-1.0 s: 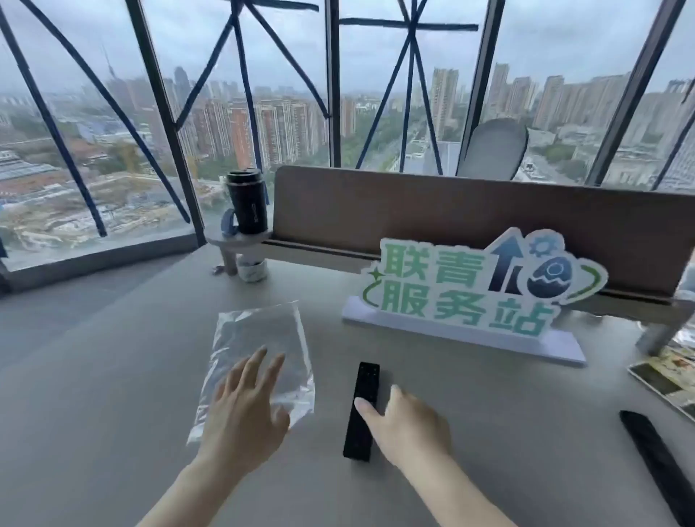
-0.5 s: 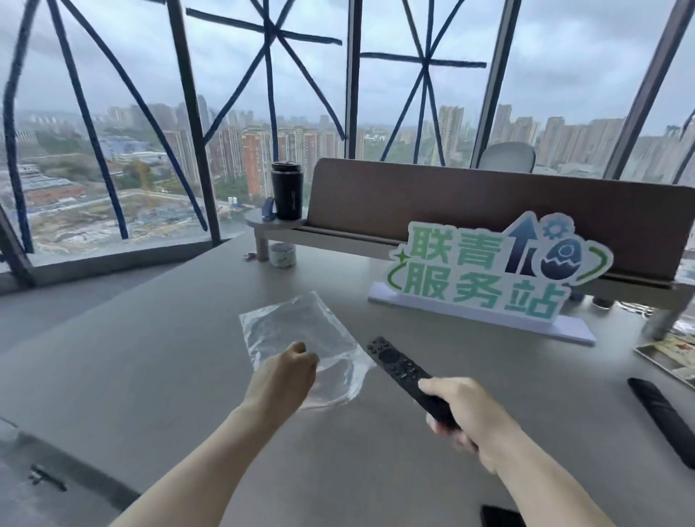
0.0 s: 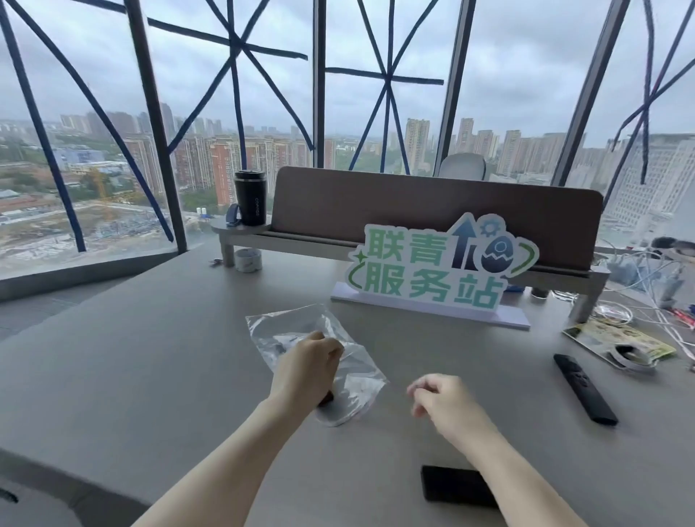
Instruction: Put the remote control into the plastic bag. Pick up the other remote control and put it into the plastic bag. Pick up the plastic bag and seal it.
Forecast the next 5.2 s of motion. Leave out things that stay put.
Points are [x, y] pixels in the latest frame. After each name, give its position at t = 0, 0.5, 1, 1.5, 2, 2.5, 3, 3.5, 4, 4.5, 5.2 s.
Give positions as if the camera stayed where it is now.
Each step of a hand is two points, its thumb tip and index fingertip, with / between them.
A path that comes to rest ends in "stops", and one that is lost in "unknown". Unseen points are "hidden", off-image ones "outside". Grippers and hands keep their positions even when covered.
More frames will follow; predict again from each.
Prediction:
clear plastic zip bag: [317, 361] [335, 366] [339, 371] [340, 372] [337, 372] [331, 373] [367, 319] [433, 403] [465, 389] [465, 388] [391, 351]
black remote control: [465, 487] [464, 444] [372, 383] [372, 383] [372, 383] hidden hidden hidden hidden hidden hidden
black remote control: [585, 388] [585, 388] [585, 388] [573, 389] [409, 422] hidden hidden hidden hidden hidden hidden
left hand: [334, 348]/[332, 365] [366, 364]/[369, 369] [375, 372]/[376, 385] [375, 372]/[387, 365] [369, 372]/[378, 373] [331, 424]/[350, 386] [310, 248]/[313, 243] [342, 298]/[346, 298] [414, 280]/[415, 281] [430, 268]/[430, 275] [323, 240]/[329, 248]
right hand: [415, 391]/[406, 402] [478, 461]/[491, 476] [492, 410]/[476, 406] [575, 403]/[593, 417] [430, 426]/[437, 447] [403, 389]/[396, 380] [448, 262]/[420, 260] [489, 278]/[473, 283] [429, 270]/[432, 279] [442, 263]/[447, 275] [475, 272]/[477, 286]

